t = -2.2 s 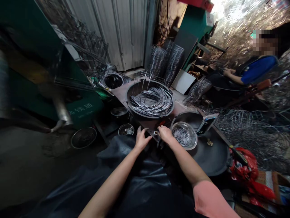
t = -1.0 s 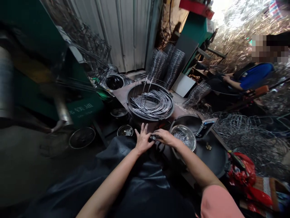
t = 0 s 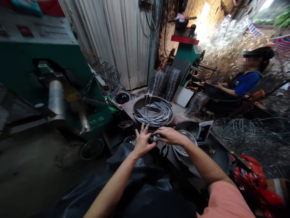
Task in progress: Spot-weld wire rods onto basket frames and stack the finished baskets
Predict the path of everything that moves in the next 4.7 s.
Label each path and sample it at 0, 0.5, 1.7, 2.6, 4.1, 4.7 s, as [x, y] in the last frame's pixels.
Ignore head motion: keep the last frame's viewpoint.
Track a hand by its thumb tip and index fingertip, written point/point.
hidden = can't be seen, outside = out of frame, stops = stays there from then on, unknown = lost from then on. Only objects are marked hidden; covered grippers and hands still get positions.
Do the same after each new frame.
small white bottle: [156, 137] [156, 135] [195, 102] [199, 108] [181, 118] [180, 116]
left hand: [156, 142]/[155, 138] [156, 140]/[155, 136] [114, 128]/[126, 125] [129, 132]/[133, 130] [131, 128]/[136, 128] [67, 155]/[86, 147]
right hand: [156, 139]/[153, 135] [157, 137]/[153, 132] [197, 101]/[199, 102] [199, 107]/[204, 107] [181, 117]/[183, 117] [152, 130]/[148, 128]

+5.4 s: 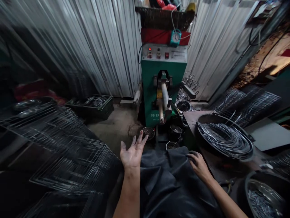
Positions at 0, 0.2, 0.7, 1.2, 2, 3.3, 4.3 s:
left hand: [124, 140]/[133, 137] [127, 140]/[137, 137] [133, 146]/[152, 137] [137, 146]/[156, 139] [142, 144]/[156, 139] [148, 142]/[155, 140] [145, 141]/[150, 135]
right hand: [189, 159]/[185, 156] [189, 160]/[185, 157] [188, 162]/[185, 159] [188, 163]/[185, 160] [190, 165]/[186, 162] [189, 166]/[186, 163] [226, 123]/[231, 122]

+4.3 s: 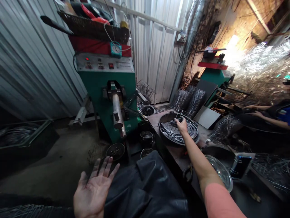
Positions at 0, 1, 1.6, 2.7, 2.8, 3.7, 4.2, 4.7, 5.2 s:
wire basket frame with arched handle: [179, 120] [173, 114] [134, 209] outside outside [131, 207] [132, 199] [134, 192] [134, 191]
right hand: [174, 118]/[179, 116] [180, 94]/[179, 98] [139, 135]/[143, 130] [138, 130]/[134, 126] [137, 132]/[134, 130] [135, 143]/[128, 141] [131, 139]/[127, 137] [129, 136]/[126, 134] [129, 136]/[126, 134]

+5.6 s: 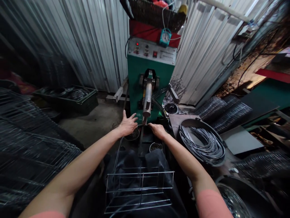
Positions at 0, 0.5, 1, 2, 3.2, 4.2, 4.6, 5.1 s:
wire basket frame with arched handle: [141, 180] [141, 182] [140, 180] [141, 181] [137, 175] [150, 177] [152, 175] [136, 161]
right hand: [150, 127]/[147, 125] [149, 127]/[147, 126] [149, 127]/[148, 127] [178, 161]/[175, 160] [159, 199]/[159, 178] [162, 200]/[162, 184] [161, 204]/[161, 183] [143, 186]/[146, 169]

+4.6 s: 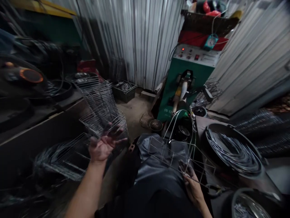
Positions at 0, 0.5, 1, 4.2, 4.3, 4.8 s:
wire basket frame with arched handle: [178, 153] [169, 136] [149, 142] [158, 130] [158, 131] [160, 133]
left hand: [102, 130]/[119, 126] [132, 146]/[136, 147] [128, 137]/[132, 136] [157, 131]/[155, 131] [157, 131]/[155, 131] [159, 135]/[159, 136]
right hand: [184, 173]/[185, 161] [172, 153]/[175, 145] [159, 151]/[162, 142] unknown

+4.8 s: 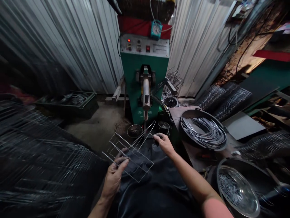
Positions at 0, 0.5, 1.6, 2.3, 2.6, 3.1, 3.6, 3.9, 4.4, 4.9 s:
wire basket frame with arched handle: [129, 156] [132, 150] [134, 140] [133, 138] [133, 138] [133, 140] [133, 139] [132, 139] [132, 138] [130, 136]
short wire rod: [153, 136] [152, 131] [147, 122] [147, 120] [147, 120] hidden hidden hidden hidden hidden
left hand: [128, 160]/[128, 160] [130, 153]/[131, 155] [132, 141]/[132, 142] [132, 139]/[132, 139] [131, 138]/[131, 139] [132, 138]/[131, 139] [131, 137]/[131, 139] [131, 137]/[130, 138] [130, 137]/[130, 138] [128, 133]/[127, 134]
right hand: [153, 135]/[154, 140] [153, 131]/[154, 136] [148, 122]/[149, 125] [148, 120]/[148, 123] [148, 120]/[148, 124] [149, 121]/[148, 120] [149, 121]/[148, 121] [149, 121]/[149, 121] [149, 121]/[148, 121] [147, 119]/[147, 119]

